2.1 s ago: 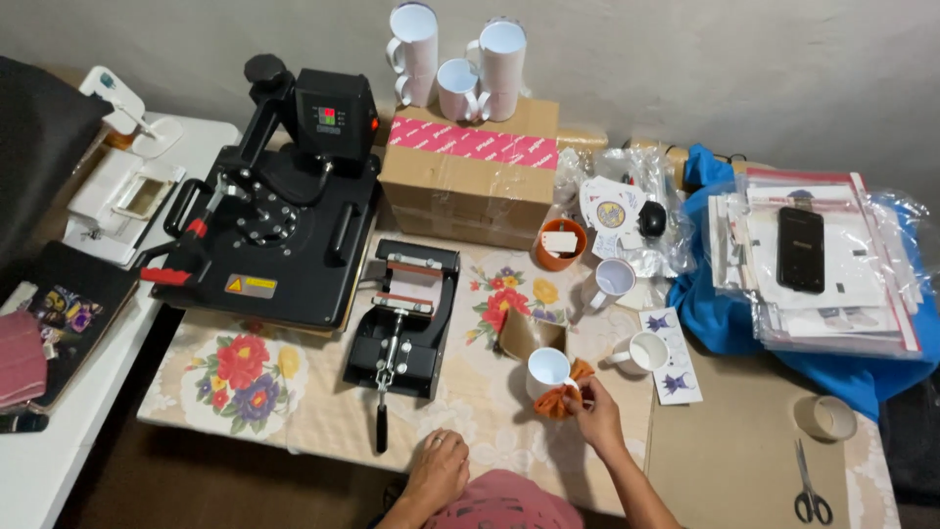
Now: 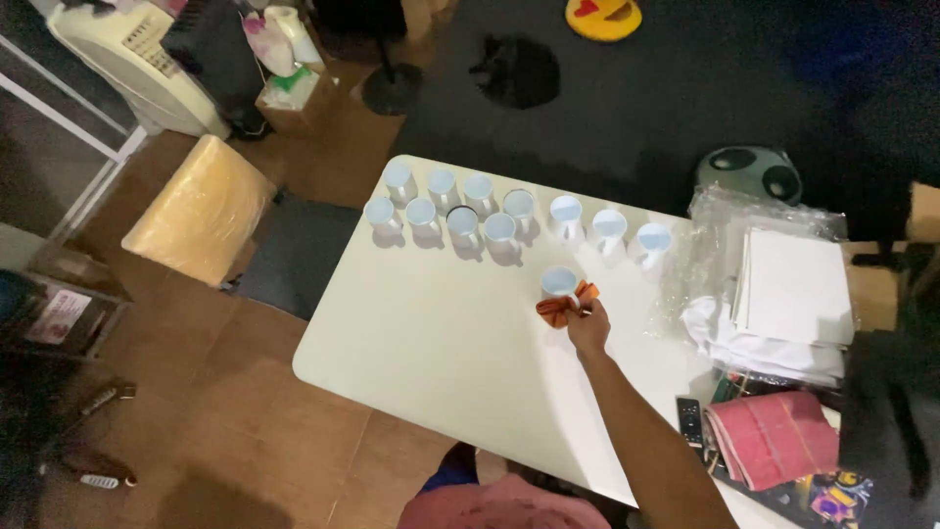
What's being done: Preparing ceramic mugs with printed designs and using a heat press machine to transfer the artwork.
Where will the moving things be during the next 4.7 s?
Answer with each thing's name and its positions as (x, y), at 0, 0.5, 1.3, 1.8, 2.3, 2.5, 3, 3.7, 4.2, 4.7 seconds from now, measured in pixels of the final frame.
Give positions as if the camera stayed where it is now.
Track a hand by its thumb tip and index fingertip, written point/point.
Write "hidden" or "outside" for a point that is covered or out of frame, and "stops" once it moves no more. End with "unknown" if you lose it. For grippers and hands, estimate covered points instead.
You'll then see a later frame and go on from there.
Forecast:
white ceramic mug: (560, 288) (545, 258) stops
orange cloth: (561, 307) (545, 283) outside outside outside outside outside outside stops
right hand: (566, 316)/(576, 313) (549, 288)/(560, 279) outside/(585, 528) outside outside outside outside outside outside outside

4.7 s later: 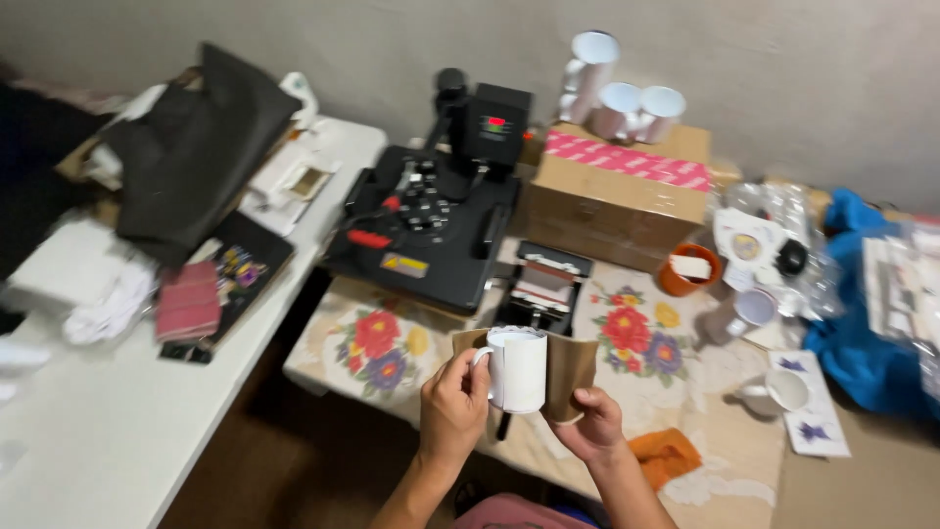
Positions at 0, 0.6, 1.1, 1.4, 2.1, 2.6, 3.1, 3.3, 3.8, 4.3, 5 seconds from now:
brown protective wrap sheet: (567, 376) (356, 445) (364, 438) (422, 402) (587, 364) (636, 341) (583, 333) (563, 312) (544, 297) (560, 312) (637, 368)
white mug with transfer paper: (517, 369) (324, 461) (346, 435) (405, 405) (582, 353) (627, 331) (570, 324) (546, 309) (546, 292) (563, 301) (640, 358)
left hand: (483, 361)/(480, 355) (282, 475)/(296, 483) (321, 445)/(329, 471) (375, 412)/(378, 423) (559, 336)/(546, 352) (627, 345)/(606, 325) (563, 317)/(561, 297) (544, 318)/(542, 299) (529, 291)/(549, 282) (556, 307)/(539, 288) (513, 176)/(502, 145)
right hand: (576, 392)/(550, 357) (358, 483)/(371, 474) (370, 428)/(380, 442) (422, 404)/(411, 373) (570, 372)/(566, 336) (610, 350)/(603, 330) (582, 315)/(569, 303) (567, 298)/(568, 285) (537, 323)/(573, 283) (574, 322)/(585, 325) (646, 379)/(658, 384)

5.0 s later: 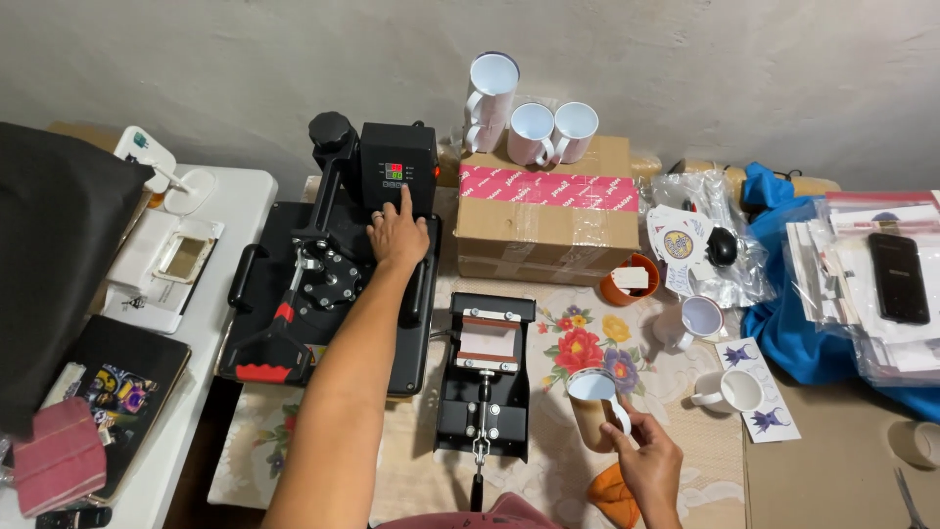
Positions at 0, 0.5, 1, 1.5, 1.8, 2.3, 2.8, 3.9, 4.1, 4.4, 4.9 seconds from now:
orange cloth: (613, 494) (613, 494) (613, 494) (613, 494) (613, 494) (613, 494) (613, 494) (620, 495) (608, 491) (552, 476) (510, 462)
brown protective wrap sheet: (593, 419) (575, 392) (544, 356) (527, 349) (524, 348) (490, 341) (477, 341) hidden hidden hidden hidden
white mug with transfer paper: (595, 407) (571, 385) (547, 354) (530, 349) (527, 348) (493, 343) (481, 339) (487, 334) stops
black mug press lever handle: (477, 492) (477, 492) (477, 492) (474, 491) (473, 493) (472, 497) (473, 511) (486, 361) stops
left hand: (424, 220)/(403, 186) (433, 263)/(417, 237) (463, 474)/(452, 458) (482, 501)/(469, 485) (481, 501)/(468, 487) (487, 507)/(476, 499) outside/(470, 508) (499, 337)/(498, 358) (499, 340)/(492, 365) (499, 341)/(495, 361) (507, 343)/(501, 365)
right hand: (604, 427)/(617, 430) (580, 402)/(588, 376) (538, 365)/(556, 358) (539, 360)/(548, 360) (517, 361)/(546, 356) (493, 354)/(511, 351) (485, 348)/(480, 330) (614, 513)/(613, 470) (603, 466)/(599, 458) (551, 441)/(551, 431) (518, 475)/(515, 472)

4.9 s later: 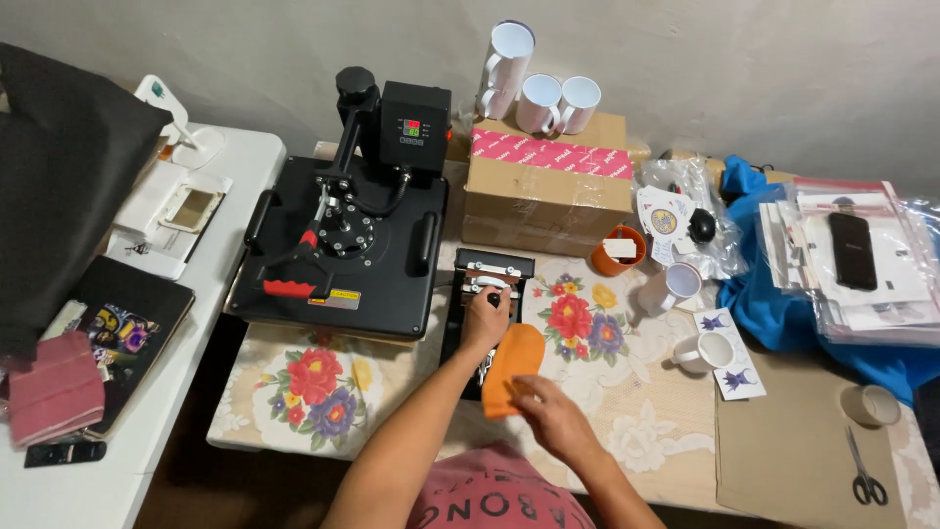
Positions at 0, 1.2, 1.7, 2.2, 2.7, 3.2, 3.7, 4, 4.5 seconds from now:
orange cloth: (514, 370) (485, 366) stops
right hand: (515, 403)/(512, 400) (490, 379)/(491, 351) (499, 374)/(494, 355) (501, 376)/(494, 354) (498, 376)/(497, 356) (494, 374)/(495, 355) (492, 376)/(496, 356) (491, 376)/(497, 356) (505, 375)/(498, 358)

